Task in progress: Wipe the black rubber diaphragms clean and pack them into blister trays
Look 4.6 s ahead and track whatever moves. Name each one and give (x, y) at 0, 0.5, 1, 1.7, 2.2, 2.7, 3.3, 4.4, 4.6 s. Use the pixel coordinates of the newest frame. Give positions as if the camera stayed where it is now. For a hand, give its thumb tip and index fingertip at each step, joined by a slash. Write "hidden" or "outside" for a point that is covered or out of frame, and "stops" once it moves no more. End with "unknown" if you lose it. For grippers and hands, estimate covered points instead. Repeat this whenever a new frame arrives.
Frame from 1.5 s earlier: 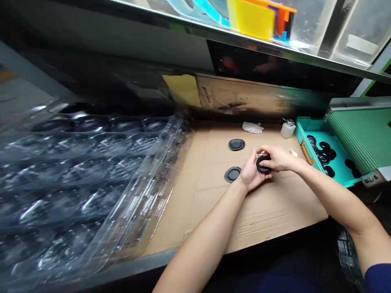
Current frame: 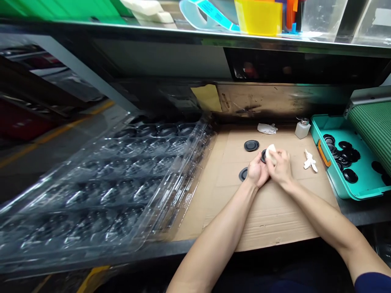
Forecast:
white half-round sponge: (271, 151) (273, 149) (278, 151) (273, 155) (273, 153) (282, 151) (283, 151) (283, 161) (283, 161)
small twisted white cloth: (310, 161) (310, 161) (310, 161) (310, 161) (310, 161) (310, 161) (310, 161) (289, 151) (277, 157)
left hand: (261, 152)/(270, 147) (261, 152)/(270, 146) (260, 151)/(267, 146) (266, 153)/(272, 149) (262, 151)/(268, 147) (272, 162)/(258, 143) (254, 148)/(260, 143) (249, 146)/(266, 151) (258, 147)/(273, 156)
right hand: (268, 161)/(268, 153) (267, 161)/(267, 153) (275, 156)/(283, 141) (273, 156)/(279, 157) (273, 156)/(278, 155) (281, 152)/(286, 153) (283, 148)/(287, 143) (286, 146)/(287, 149) (277, 152)/(277, 154)

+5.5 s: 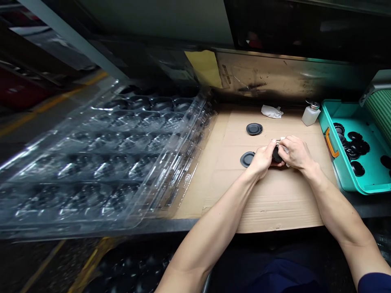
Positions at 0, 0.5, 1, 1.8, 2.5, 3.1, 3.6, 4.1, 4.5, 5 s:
black rubber diaphragm: (277, 154) (269, 150) (250, 159) (246, 159) (244, 159) stops
black rubber diaphragm: hidden hidden hidden hidden outside outside (303, 136) (272, 142) stops
white half-round sponge: (288, 148) (288, 148) (288, 148) (285, 146) hidden hidden hidden (277, 141) (274, 136) (280, 134)
small twisted white cloth: (281, 140) (288, 144) (298, 139) (309, 149) stops
left hand: (279, 138)/(283, 152) (270, 136)/(275, 143) (249, 146)/(245, 153) (253, 165)/(248, 144) (333, 140)/(330, 127) outside (301, 131)/(296, 126) (269, 134)/(275, 135) (272, 134)/(279, 134) (270, 136)/(278, 135)
right hand: (281, 147)/(280, 149) (287, 141)/(286, 143) (296, 140)/(296, 137) (282, 149)/(285, 143) (281, 150)/(282, 142) unknown

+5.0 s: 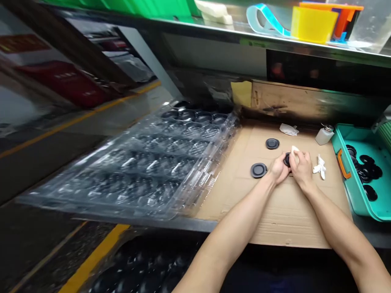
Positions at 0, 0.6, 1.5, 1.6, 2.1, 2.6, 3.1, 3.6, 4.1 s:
black rubber diaphragm: (288, 160) (291, 159) (291, 162) (287, 165) (281, 159) (280, 159) (291, 168) stops
white half-round sponge: (294, 151) (289, 160) (299, 152) (292, 159) (299, 160) (302, 164) stops
small twisted white cloth: (320, 167) (320, 167) (320, 167) (320, 167) (320, 167) (316, 159) (294, 159) (310, 151) (328, 128)
left hand: (285, 152)/(293, 152) (286, 153)/(294, 153) (287, 154)/(296, 152) (288, 154)/(295, 152) (273, 152)/(288, 155) (274, 152)/(290, 156) (286, 154)/(299, 162) (284, 152)/(298, 164) (287, 148)/(295, 159)
right hand: (289, 160)/(290, 156) (288, 162)/(288, 156) (293, 158)/(296, 158) (293, 159)/(296, 159) (299, 158)/(302, 159) (315, 159)/(315, 159) (294, 163)/(291, 163) (310, 151)/(307, 151) (333, 127)/(331, 126)

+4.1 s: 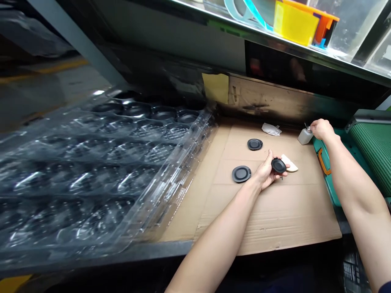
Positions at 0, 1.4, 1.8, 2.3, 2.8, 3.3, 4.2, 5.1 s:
black rubber diaphragm: (279, 166) (279, 168) (279, 167) (279, 167) (279, 166) (269, 162) (277, 165) (280, 168)
small twisted white cloth: (310, 128) (284, 159) (284, 158) (283, 158) (283, 159) (296, 155) (284, 159) (284, 161)
left hand: (272, 148)/(280, 158) (275, 151)/(284, 166) (275, 151)/(285, 165) (274, 151)/(284, 165) (275, 152)/(284, 165) (261, 155)/(276, 158) (268, 150)/(283, 163) (273, 151)/(284, 167)
right hand: (314, 127)/(312, 126) (281, 160)/(280, 160) (280, 160)/(279, 160) (280, 160)/(278, 160) (280, 160)/(278, 161) (293, 153)/(292, 153) (284, 159)/(282, 160) (282, 166)/(279, 168)

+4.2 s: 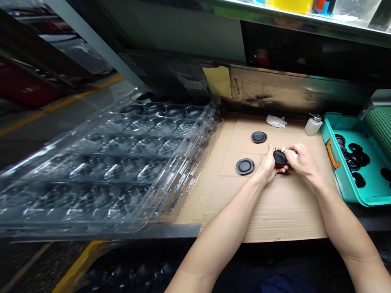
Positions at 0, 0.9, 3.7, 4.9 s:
black rubber diaphragm: (280, 157) (282, 161) (257, 137) (257, 137)
black rubber diaphragm: hidden hidden (316, 148) (275, 152)
white half-round sponge: (293, 154) hidden hidden (280, 148)
small twisted white cloth: (285, 151) (285, 153) (316, 156) (316, 156)
left hand: (271, 142)/(286, 156) (275, 143)/(288, 160) (316, 144)/(317, 141) (275, 142)/(286, 142)
right hand: (287, 151)/(285, 152) (286, 158)/(282, 160) (290, 155)/(293, 153) (280, 152)/(281, 142)

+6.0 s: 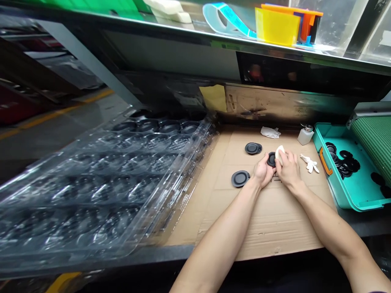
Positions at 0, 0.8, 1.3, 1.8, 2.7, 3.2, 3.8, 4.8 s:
black rubber diaphragm: (272, 160) (276, 163) hidden hidden (270, 159) (273, 163) (278, 168) (281, 169)
white half-round sponge: (280, 152) (282, 169) (275, 159) (277, 159) (282, 162) (287, 163) stops
small twisted white cloth: (310, 164) (310, 164) (310, 164) (310, 164) (310, 164) (295, 156) (282, 160) (284, 160)
right hand: (276, 163)/(277, 153) (280, 165)/(280, 165) (279, 160)/(280, 157) (279, 159)/(282, 158) (289, 157)/(288, 158) (294, 157)/(293, 158) (281, 164)/(280, 163) (284, 164)/(284, 167)

